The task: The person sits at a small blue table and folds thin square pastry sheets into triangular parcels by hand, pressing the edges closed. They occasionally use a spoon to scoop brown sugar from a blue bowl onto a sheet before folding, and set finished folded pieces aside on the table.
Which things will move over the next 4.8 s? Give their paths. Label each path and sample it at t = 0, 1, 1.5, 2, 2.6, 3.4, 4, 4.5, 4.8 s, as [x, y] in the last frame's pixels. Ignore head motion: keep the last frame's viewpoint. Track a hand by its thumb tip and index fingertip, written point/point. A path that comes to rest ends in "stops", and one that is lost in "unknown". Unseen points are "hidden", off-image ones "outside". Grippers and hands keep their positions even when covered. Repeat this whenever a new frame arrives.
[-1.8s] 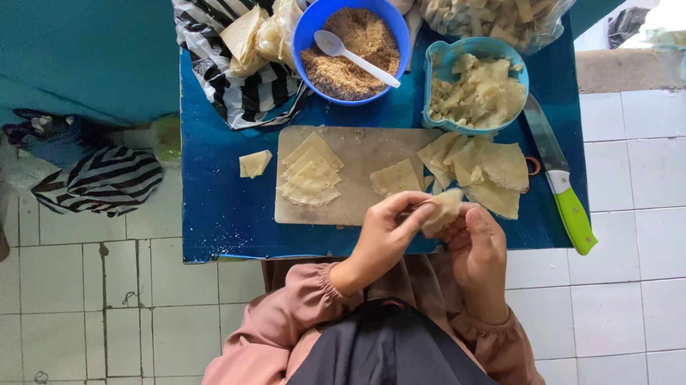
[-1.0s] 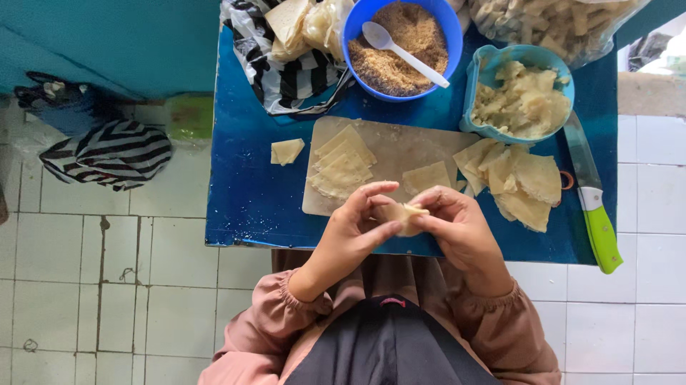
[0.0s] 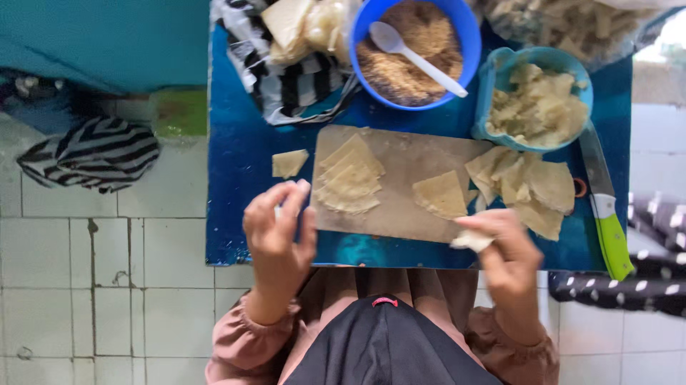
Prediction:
white plastic spoon: [415, 58] [415, 58] [415, 58] [415, 58] [415, 58] [477, 71] [494, 59] [502, 68] [490, 62]
torn whitish pastry scrap: [472, 240] [285, 221] stops
thin pale pastry sheet: [441, 194] [433, 196] [425, 193] [421, 199] [429, 192] [431, 194] [429, 193] stops
left hand: [309, 207]/[304, 183] [415, 194]/[407, 184] [414, 193]/[407, 163] [411, 191]/[406, 171] [415, 187]/[399, 182] [415, 194]/[409, 185] [410, 194]/[403, 189] [406, 188]/[396, 188] [406, 187]/[396, 187]
right hand: [482, 242]/[464, 224] [446, 200]/[453, 197] [496, 137]/[506, 127] [451, 199]/[426, 164] [517, 155]/[518, 114] [522, 82]/[519, 70] [530, 37]/[510, 47] [534, 50]/[515, 56] [520, 43]/[503, 50]

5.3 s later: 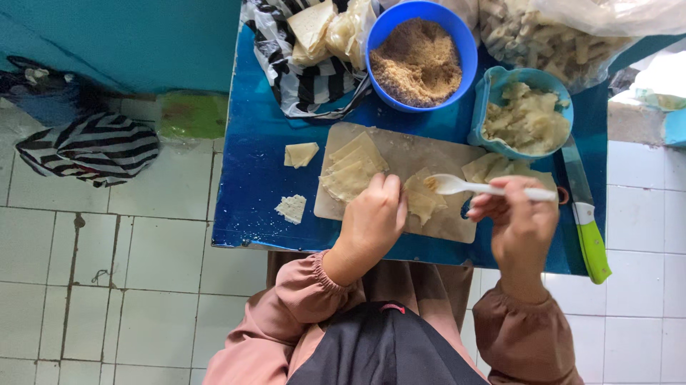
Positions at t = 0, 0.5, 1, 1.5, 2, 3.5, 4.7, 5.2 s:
white plastic spoon: [486, 188] [440, 232] [458, 66] [450, 78] stops
left hand: [404, 194]/[395, 193] [410, 199]/[403, 196] [409, 200]/[405, 195] [407, 206]/[403, 207] [412, 206]/[407, 207] [410, 195]/[408, 191] [413, 189]/[404, 184] [401, 201]/[406, 193]
right hand: [515, 184]/[500, 184] [444, 248]/[441, 237] [477, 51]/[486, 56] [457, 77]/[486, 50] [433, 208]/[444, 207] [421, 210]/[423, 198] [429, 199]/[430, 193] [425, 203]/[428, 194]

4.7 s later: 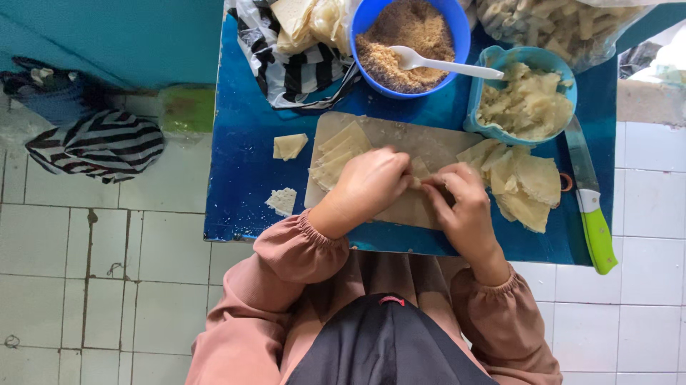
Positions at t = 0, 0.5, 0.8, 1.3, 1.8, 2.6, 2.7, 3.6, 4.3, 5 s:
thin pale pastry sheet: [416, 179] [419, 175] [422, 172] [421, 170] [421, 156] hidden hidden hidden hidden hidden
left hand: [411, 178]/[402, 174] [398, 192]/[403, 183] [412, 169]/[407, 164] [409, 178]/[417, 161] [406, 175]/[414, 139] [319, 183]/[309, 153] [324, 179]/[320, 155] [330, 191]/[331, 177] [337, 195]/[337, 182] [346, 192]/[342, 174]
right hand: [427, 188]/[428, 182] [423, 192]/[425, 183] [426, 177]/[429, 173] [423, 182]/[424, 171] [433, 184]/[428, 156] unknown

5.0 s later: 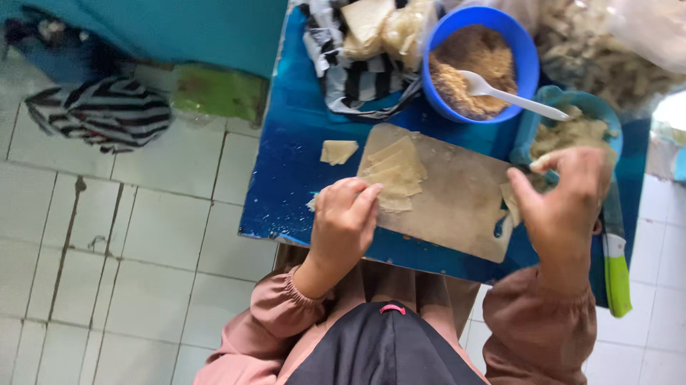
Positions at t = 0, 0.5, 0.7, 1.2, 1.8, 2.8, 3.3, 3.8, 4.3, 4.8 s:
white plastic spoon: [509, 97] [509, 97] [509, 97] [509, 97] [509, 97] [509, 97] [509, 97] [509, 97] [509, 97] [497, 90]
thin pale pastry sheet: [393, 196] [393, 196] [393, 196] [393, 196] [393, 196] [393, 196] [393, 196] [393, 202] [446, 210] [450, 211]
left hand: [376, 203]/[377, 185] [384, 201]/[385, 173] [384, 204]/[386, 175] [386, 207]/[386, 176] [384, 206]/[387, 175] [375, 200]/[377, 172] [371, 198]/[376, 170] [381, 156]/[373, 155] [370, 169]/[370, 160] [417, 198]/[419, 194]
right hand: [510, 177]/[533, 171] [432, 194]/[410, 164] [446, 187]/[434, 162] [441, 193]/[415, 156] [437, 184]/[402, 157] [534, 193]/[541, 154] [522, 199]/[517, 180] [397, 217]/[387, 198] [463, 237]/[448, 220] [527, 85]/[543, 67]

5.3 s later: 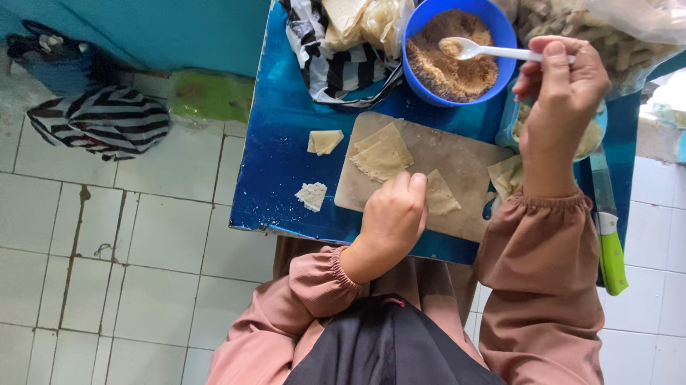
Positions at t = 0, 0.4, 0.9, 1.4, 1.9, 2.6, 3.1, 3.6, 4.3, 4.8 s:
white plastic spoon: [502, 51] [516, 125] [476, 207] [478, 208] [490, 185] [486, 60] stops
left hand: [419, 199]/[418, 188] [422, 197]/[422, 182] [406, 192]/[410, 172] [413, 196]/[415, 168] [418, 193]/[418, 168] [428, 205]/[421, 201] [426, 209]/[425, 189] [413, 224]/[418, 209] [410, 208]/[411, 201] [419, 189]/[414, 185]
right hand: [555, 46]/[536, 51] [586, 133]/[563, 133] [514, 219]/[501, 211] [521, 222]/[508, 215] [540, 195]/[525, 191] [456, 212]/[466, 209] [447, 205]/[455, 192] [442, 223]/[439, 207] [433, 203]/[438, 199] [438, 194]/[441, 187]

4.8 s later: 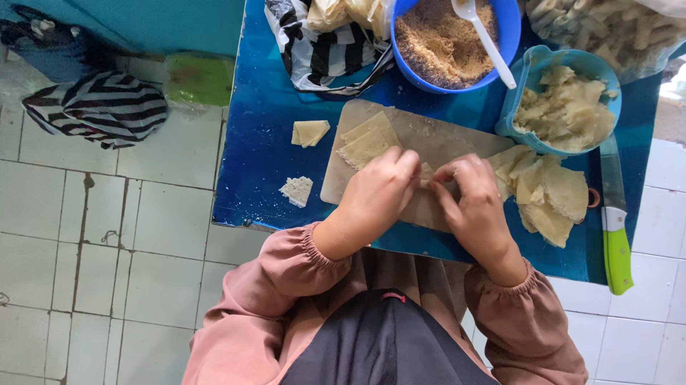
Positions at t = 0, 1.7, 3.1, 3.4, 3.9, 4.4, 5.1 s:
white plastic spoon: [485, 38] [485, 38] [522, 69] [518, 48] [523, 58] [503, 154] [473, 177]
thin pale pastry sheet: [367, 148] [367, 148] [423, 185] [419, 186] stops
left hand: [415, 179]/[410, 176] [366, 129]/[357, 129] [412, 182]/[411, 169] [409, 182]/[414, 161] [403, 182]/[408, 161] [401, 186]/[403, 162] [408, 187]/[410, 163]
right hand: [435, 185]/[438, 177] [438, 173]/[427, 153] [566, 70]/[558, 68] [531, 31]/[520, 35] [545, 38]/[528, 49] [532, 141]/[515, 145] [475, 189]/[488, 184]

